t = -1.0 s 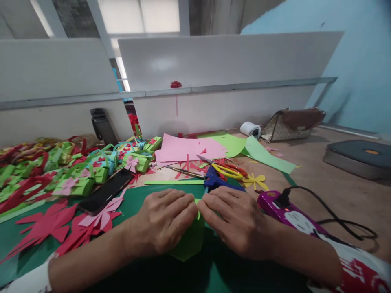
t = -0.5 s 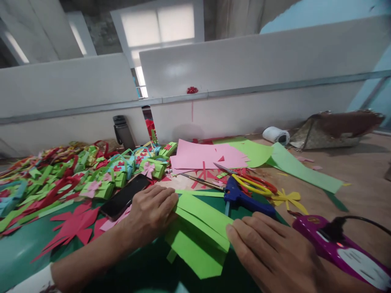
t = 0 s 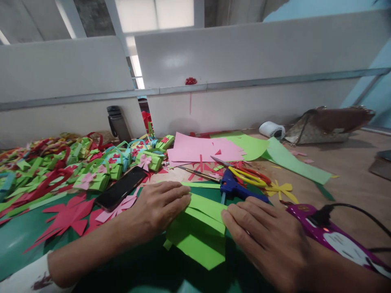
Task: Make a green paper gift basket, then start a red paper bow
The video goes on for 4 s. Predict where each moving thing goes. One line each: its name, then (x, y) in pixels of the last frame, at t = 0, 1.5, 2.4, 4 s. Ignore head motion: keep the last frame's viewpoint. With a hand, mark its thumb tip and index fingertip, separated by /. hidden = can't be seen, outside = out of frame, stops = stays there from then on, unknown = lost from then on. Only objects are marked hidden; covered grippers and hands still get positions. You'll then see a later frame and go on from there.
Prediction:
green paper basket: (199, 229) (202, 241) (200, 238) (200, 226)
left hand: (185, 207)/(192, 200) (203, 217)/(207, 214) (192, 210)/(200, 207) (181, 213)/(196, 198)
right hand: (245, 239)/(221, 222) (234, 225)/(214, 217) (241, 242)/(219, 224) (241, 233)/(219, 216)

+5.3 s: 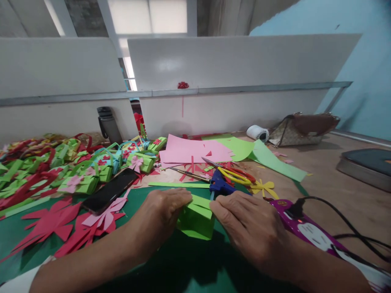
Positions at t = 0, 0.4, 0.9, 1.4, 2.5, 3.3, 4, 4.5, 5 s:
green paper basket: (197, 217) (200, 222) (203, 227) (203, 230) (203, 232) (182, 212) (171, 197) (171, 198) (173, 205)
blue hot glue gun: (221, 184) (221, 184) (221, 184) (221, 184) (221, 184) (220, 185) (242, 181) (217, 216) (221, 214)
left hand: (187, 202)/(197, 204) (190, 205)/(201, 209) (198, 208)/(209, 216) (200, 210)/(210, 218) (189, 212)/(204, 221) (176, 192)/(183, 201) (163, 180)/(176, 190) (164, 181)/(172, 193) (168, 186)/(182, 193)
right hand: (226, 216)/(211, 209) (227, 219)/(212, 212) (224, 217)/(210, 212) (215, 212)/(207, 215) (217, 207)/(208, 210) (234, 199)/(225, 185) (236, 198)/(228, 180) (230, 225)/(215, 197) (231, 224)/(218, 194)

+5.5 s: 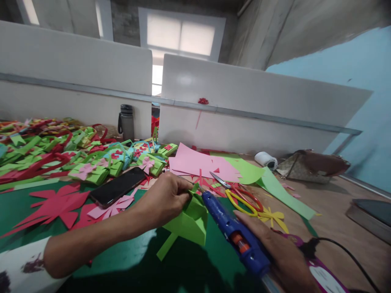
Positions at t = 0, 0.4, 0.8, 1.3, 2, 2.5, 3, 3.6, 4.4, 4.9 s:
green paper basket: (191, 219) (190, 220) (191, 221) (191, 220) (192, 224) (195, 220) (207, 228) (210, 239) (210, 244) (212, 243)
blue hot glue gun: (236, 236) (236, 236) (235, 236) (234, 236) (236, 236) (228, 200) (224, 214) (241, 206) stops
left hand: (190, 199)/(200, 207) (190, 200)/(199, 210) (189, 200)/(198, 209) (190, 200)/(198, 208) (188, 204)/(202, 210) (192, 198)/(201, 201) (200, 203)/(214, 204) (210, 220)/(213, 226) (210, 223)/(213, 232) (213, 230)/(220, 234)
right hand: (248, 245)/(237, 212) (250, 246)/(237, 213) (251, 248)/(236, 214) (246, 246)/(236, 214) (251, 249)/(237, 215) (255, 212)/(238, 193) (241, 230)/(228, 211) (232, 228)/(223, 229) (238, 236)/(220, 225) (240, 245)/(222, 228)

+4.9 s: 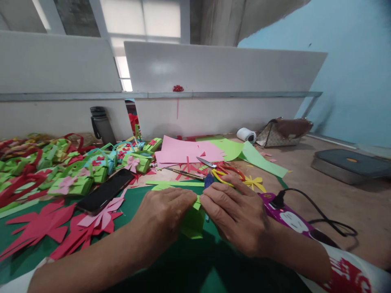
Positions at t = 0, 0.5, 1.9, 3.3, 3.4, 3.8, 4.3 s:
green paper basket: (192, 216) (191, 213) (185, 199) (190, 207) (190, 206) (192, 209) (194, 215)
left hand: (191, 205)/(200, 207) (190, 210)/(203, 200) (188, 216)/(200, 201) (191, 219)/(204, 205) (189, 216)/(202, 204) (189, 213)/(205, 204) (190, 199)/(196, 202)
right hand: (214, 211)/(200, 201) (214, 219)/(203, 209) (210, 211)/(204, 210) (217, 229)/(203, 216) (219, 224)/(202, 209) (219, 222)/(204, 212) (210, 203)/(206, 209)

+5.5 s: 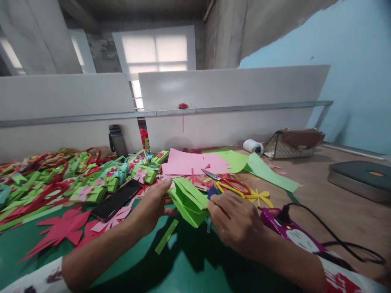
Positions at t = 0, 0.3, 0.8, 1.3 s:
green paper basket: (189, 202) (186, 204) (180, 207) (185, 238)
right hand: (214, 210)/(208, 213) (211, 216)/(208, 219) (204, 208)/(207, 217) (201, 214)/(210, 227)

